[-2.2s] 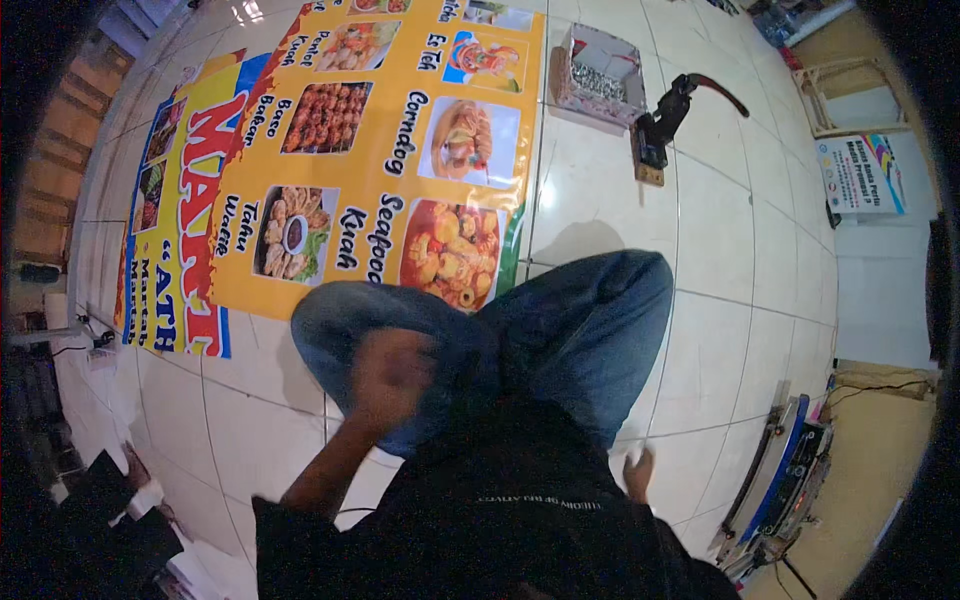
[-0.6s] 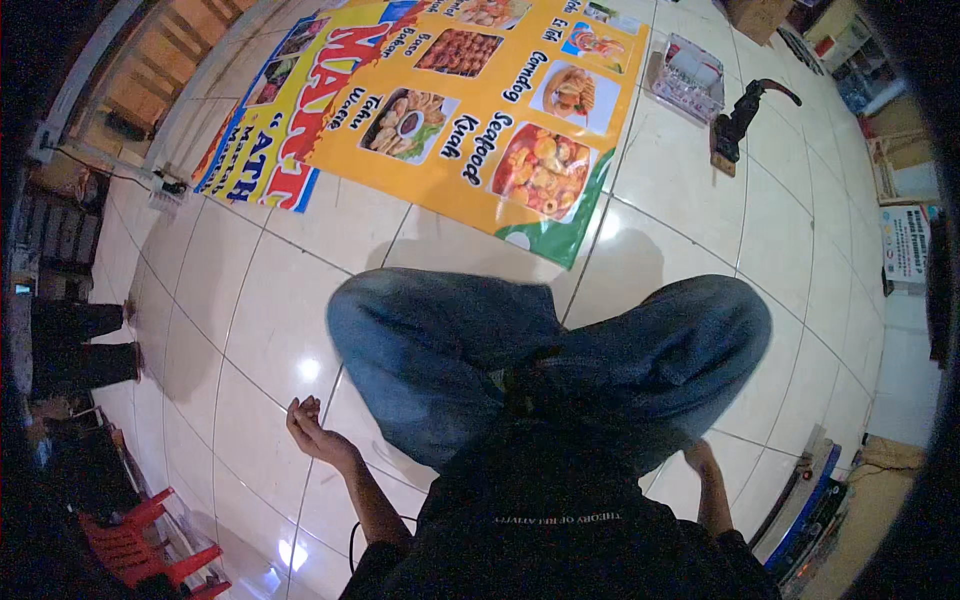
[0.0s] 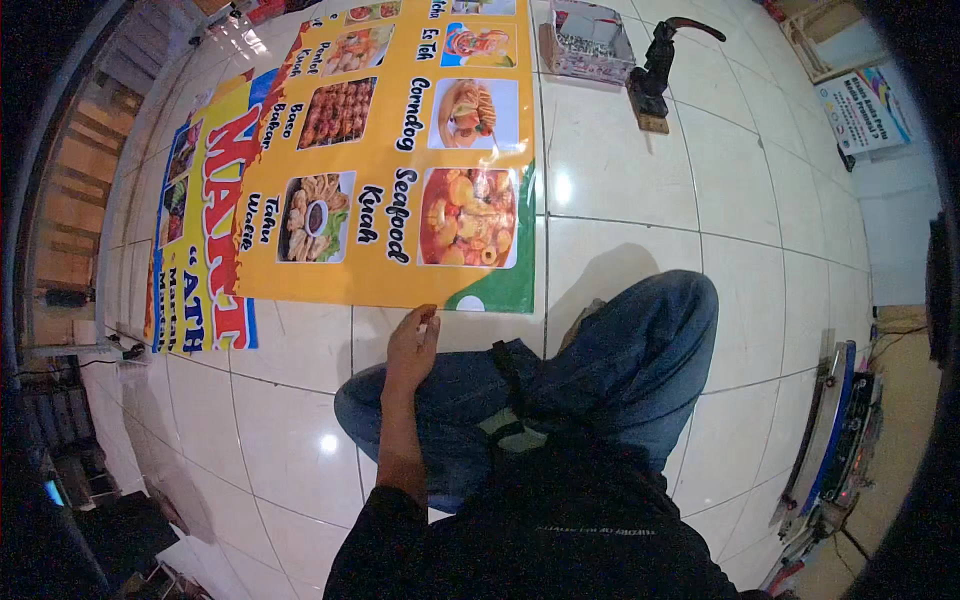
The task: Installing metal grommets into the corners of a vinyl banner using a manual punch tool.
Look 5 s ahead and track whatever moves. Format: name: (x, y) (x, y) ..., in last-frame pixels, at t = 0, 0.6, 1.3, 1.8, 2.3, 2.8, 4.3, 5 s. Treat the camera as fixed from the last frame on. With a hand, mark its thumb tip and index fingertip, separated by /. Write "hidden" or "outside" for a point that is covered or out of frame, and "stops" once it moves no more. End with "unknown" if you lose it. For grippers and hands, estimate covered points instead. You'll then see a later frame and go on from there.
yellow food menu banner: (390, 99) (390, 91) (395, 103) (391, 86) (337, 113) (359, 126) (313, 133) (332, 126)
left hand: (437, 321)/(429, 308) (397, 282)/(398, 281) (428, 304)/(435, 301) (298, 274)/(304, 264) (293, 342)/(292, 342) (267, 400)/(270, 388) (217, 343)/(222, 341) (240, 338)/(245, 336)
right hand: (688, 468)/(689, 468) (561, 244)/(571, 230) (529, 194)/(528, 208) (520, 192)/(517, 194) (367, 298)/(365, 302) (546, 110)/(556, 97) (524, 169)/(526, 170) (530, 171)/(527, 155)

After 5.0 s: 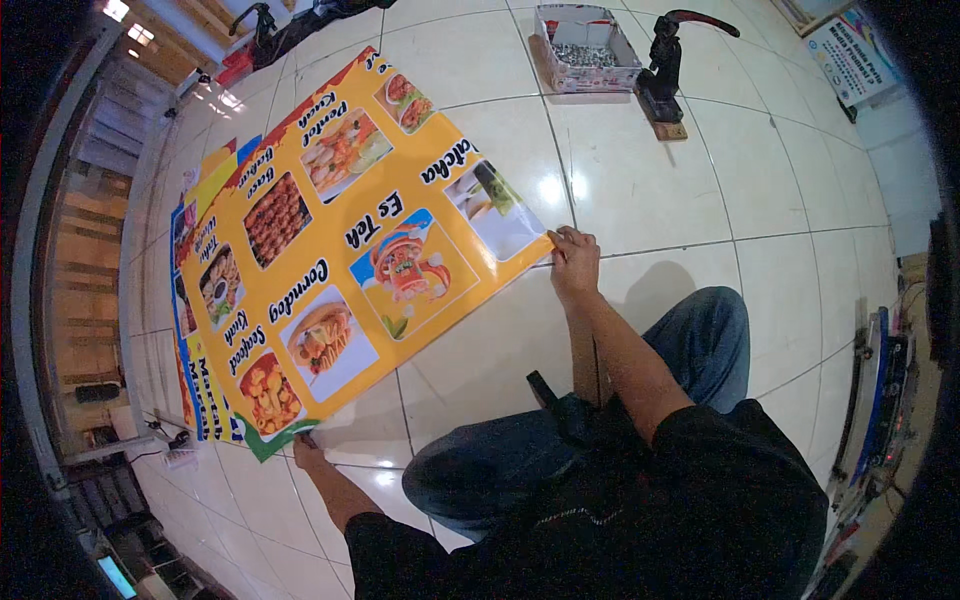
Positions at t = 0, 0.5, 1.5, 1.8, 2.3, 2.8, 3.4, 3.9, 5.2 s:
yellow food menu banner: (330, 225) (337, 235) (347, 230) stops
patterned box of metal grommets: (586, 51) (586, 51) (586, 51) (586, 51) (586, 51) (586, 51) (616, 90) (600, 90) (600, 90)
left hand: (295, 430)/(299, 428) (300, 433)/(305, 436) (512, 194)/(499, 170) (523, 188)/(503, 164) (528, 184)/(509, 161) (401, 459)/(384, 453) (478, 490)/(448, 488) (456, 274)/(453, 259) (540, 274)/(532, 249)
right hand: (559, 254)/(553, 233) (493, 240)/(507, 197) (507, 242)/(524, 196) (546, 253)/(557, 214) (585, 286)/(591, 251) (595, 163)/(598, 142) (598, 141)/(612, 133) (497, 210)/(507, 170) (568, 271)/(584, 255)

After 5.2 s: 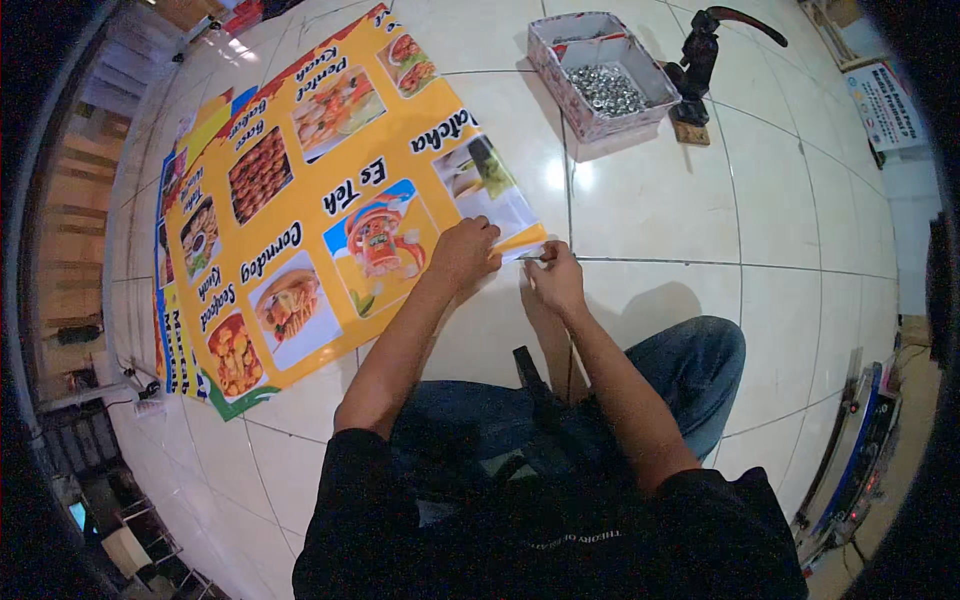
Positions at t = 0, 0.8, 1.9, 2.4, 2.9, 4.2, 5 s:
yellow food menu banner: (307, 192) (310, 187) (285, 191) (287, 189) (287, 189) (284, 193) (305, 186)
black grommet press with red lever: (696, 67) (696, 67) (696, 67) (696, 67) (689, 54) (519, 299) (519, 299)
left hand: (497, 261)/(493, 234) (451, 256)/(450, 228) (401, 225)/(385, 192) (418, 258)/(388, 214) (433, 260)/(390, 214) (252, 414)/(261, 412) (262, 417)/(269, 424)
right hand: (529, 263)/(550, 248) (487, 246)/(482, 231) (442, 224)/(440, 186) (603, 156)/(604, 161) (680, 61)/(683, 64) (496, 226)/(506, 230) (580, 120)/(588, 118)

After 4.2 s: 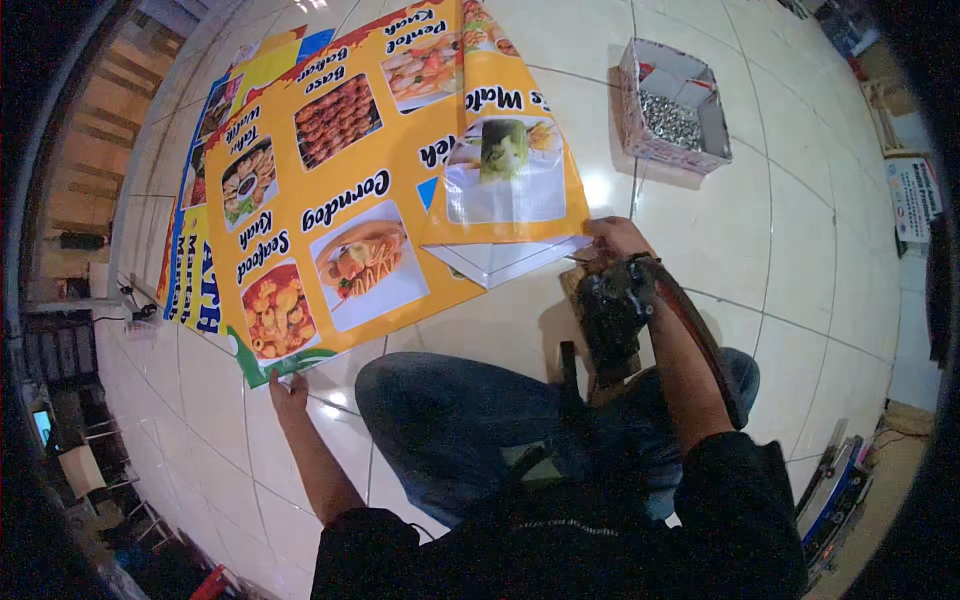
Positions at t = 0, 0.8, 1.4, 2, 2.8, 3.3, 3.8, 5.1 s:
yellow food menu banner: (378, 142) (387, 141) (388, 150) (377, 137) (372, 146) (362, 144) (359, 150) (352, 146)
patterned box of metal grommets: (672, 109) (674, 115) (692, 187) (653, 166) stops
black grommet press with red lever: (618, 307) (618, 307) (618, 307) (607, 289) (603, 277) (568, 238) (545, 209) (537, 213)
left hand: (272, 368)/(282, 368) (288, 375)/(295, 383) (251, 389)/(249, 392) (517, 226)/(522, 236) (522, 215)/(516, 217) (521, 210)/(518, 209) (516, 217)/(512, 215) (513, 222)/(504, 220)
right hand: (587, 229)/(590, 234) (681, 156)/(686, 155) (726, 221)/(724, 213) (611, 272)/(612, 250) (598, 284)/(609, 273) (565, 239)/(575, 232) (534, 220)/(543, 203) (655, 178)/(654, 172)

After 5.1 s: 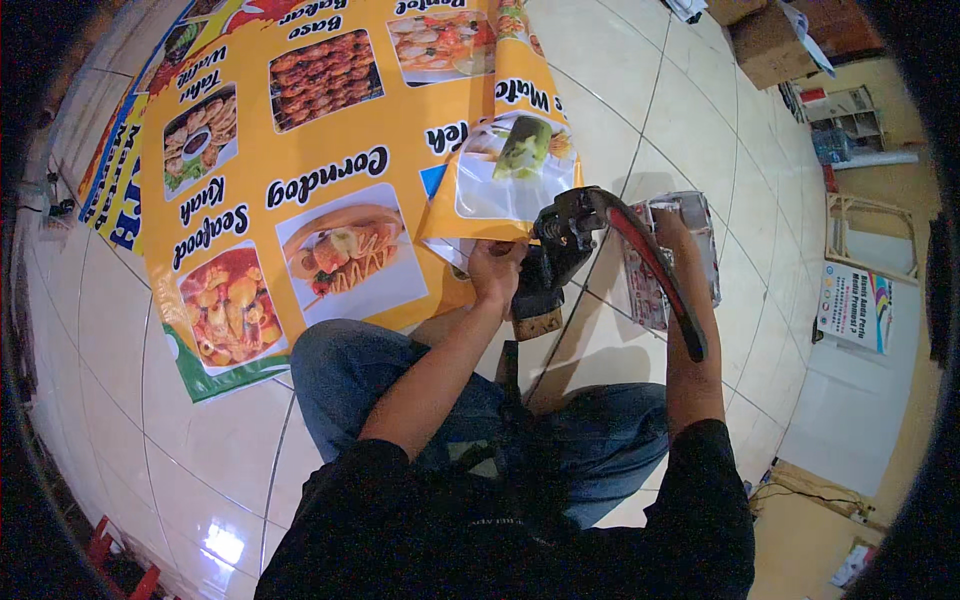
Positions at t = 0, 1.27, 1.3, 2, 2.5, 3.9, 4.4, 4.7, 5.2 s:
black grommet press with red lever: (558, 243) (558, 243) (558, 243) (558, 243) (558, 243) (556, 247) (561, 221) (563, 240) (567, 235)
left hand: (525, 241)/(516, 236) (523, 242)/(513, 233) (523, 241)/(513, 232) (521, 241)/(514, 235) (507, 233)/(499, 224) (516, 235)/(507, 228) (615, 292)/(605, 271) (674, 279)/(687, 225) (674, 256)/(680, 202)
right hand: (650, 220)/(649, 212) (660, 229)/(663, 228) (660, 231)/(662, 230) (617, 253)/(615, 245) (559, 223)/(552, 208) (638, 314)/(615, 324) (634, 318)/(643, 300) (785, 418)/(793, 389) (659, 299)/(678, 285)

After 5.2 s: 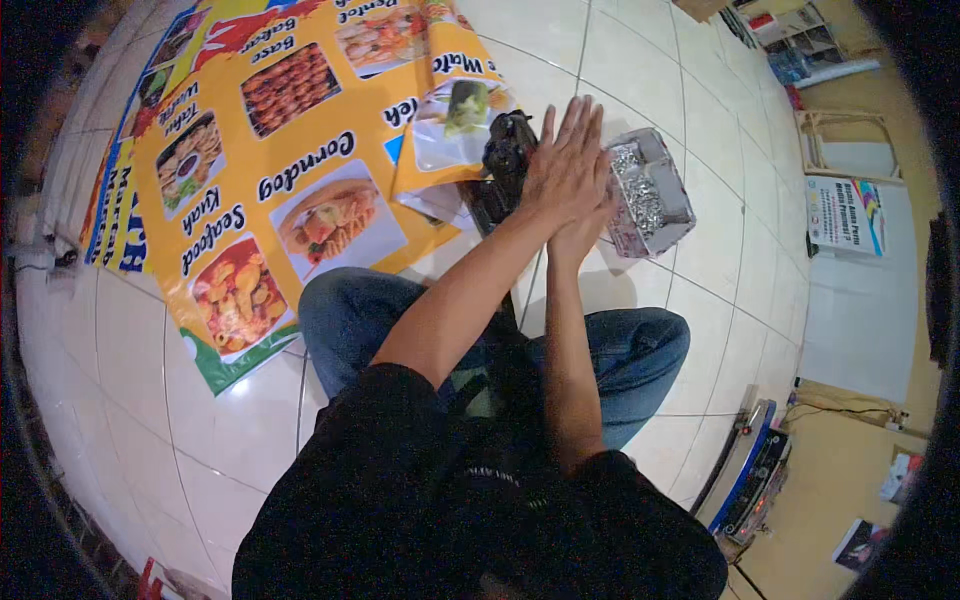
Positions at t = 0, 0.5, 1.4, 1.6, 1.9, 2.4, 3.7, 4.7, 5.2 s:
yellow food menu banner: (338, 112) (338, 112) (345, 99) (345, 99) (348, 97) (347, 99) (428, 101) (441, 92) (442, 91)
patterned box of metal grommets: (646, 195) (646, 195) (646, 195) (646, 195) (645, 192) (683, 326) stops
black grommet press with red lever: (510, 162) (519, 174) (534, 258) stops
left hand: (606, 153)/(596, 107) (530, 90)/(536, 71) (241, 331)/(215, 346) (251, 355)/(227, 362) (252, 352)/(229, 359) (224, 380)/(227, 395) (222, 266)/(214, 268) (325, 251)/(338, 231) (335, 250)/(349, 230)
right hand: (600, 189)/(621, 180) (500, 170)/(508, 142) (544, 183)/(540, 154) (551, 175)/(554, 158) (591, 161)/(577, 153) (522, 181)/(509, 147) (647, 235)/(647, 230) (640, 248)/(652, 249) (639, 246)/(652, 248)

